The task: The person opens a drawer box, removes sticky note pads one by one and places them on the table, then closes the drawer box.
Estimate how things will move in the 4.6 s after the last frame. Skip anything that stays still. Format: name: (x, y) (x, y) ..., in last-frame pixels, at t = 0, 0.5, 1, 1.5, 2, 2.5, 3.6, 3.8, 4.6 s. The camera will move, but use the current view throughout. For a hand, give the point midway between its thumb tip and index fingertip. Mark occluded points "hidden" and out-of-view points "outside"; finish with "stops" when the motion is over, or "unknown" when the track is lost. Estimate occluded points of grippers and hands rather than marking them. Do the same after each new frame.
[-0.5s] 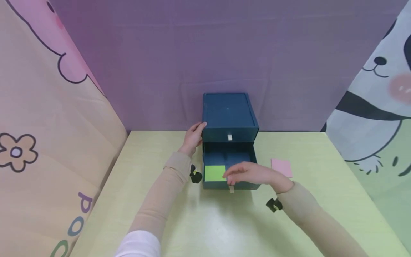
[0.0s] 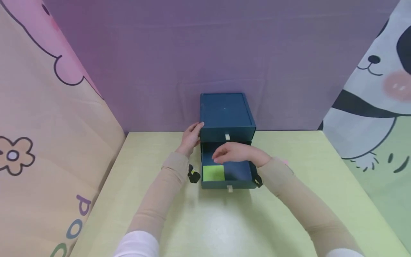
green sticky note pad: (213, 173) (213, 173) (213, 173) (213, 174) (213, 173) (214, 171) (220, 167) (221, 166) (224, 159)
right hand: (214, 160) (214, 167) (217, 173) (217, 174) (216, 173) (219, 170) (226, 159) (225, 158) (229, 152)

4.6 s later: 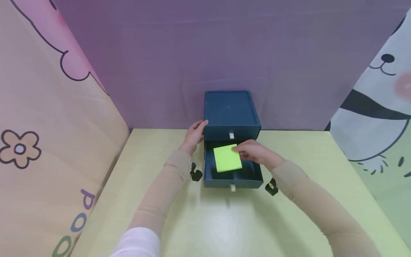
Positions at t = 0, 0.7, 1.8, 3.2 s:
green sticky note pad: (227, 158) (233, 155) (253, 155) (281, 165)
right hand: (233, 151) (239, 149) (258, 149) (286, 161)

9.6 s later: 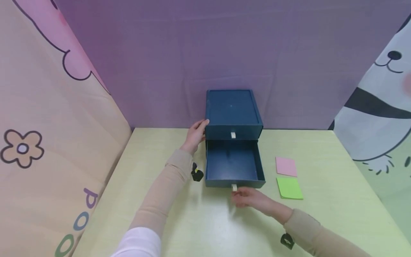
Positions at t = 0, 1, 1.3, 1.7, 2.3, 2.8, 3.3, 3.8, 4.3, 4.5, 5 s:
dark blue drawer with white pull tab: (234, 166) (234, 166) (234, 166) (234, 166) (235, 164) (235, 162) (234, 162) (234, 160) stops
right hand: (234, 196) (234, 193) (234, 193) (234, 192) (234, 188) (235, 185) (235, 184) (234, 181) (234, 179) stops

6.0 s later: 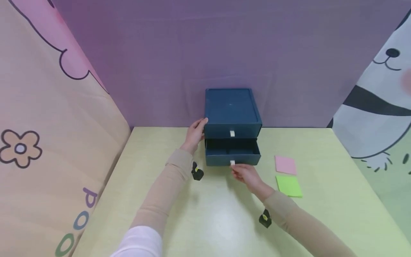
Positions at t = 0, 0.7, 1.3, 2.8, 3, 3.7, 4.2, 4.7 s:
right hand: (233, 167) (231, 163) (230, 159) (231, 153) (230, 151) (229, 148) (229, 150) (237, 159)

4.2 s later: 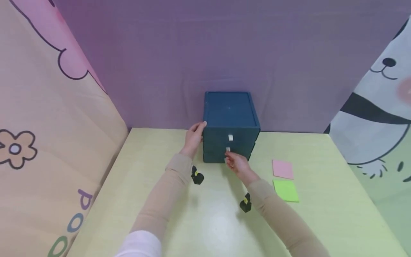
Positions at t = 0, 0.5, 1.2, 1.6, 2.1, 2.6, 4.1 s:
right hand: (227, 153) (235, 163) (232, 163) (226, 161) stops

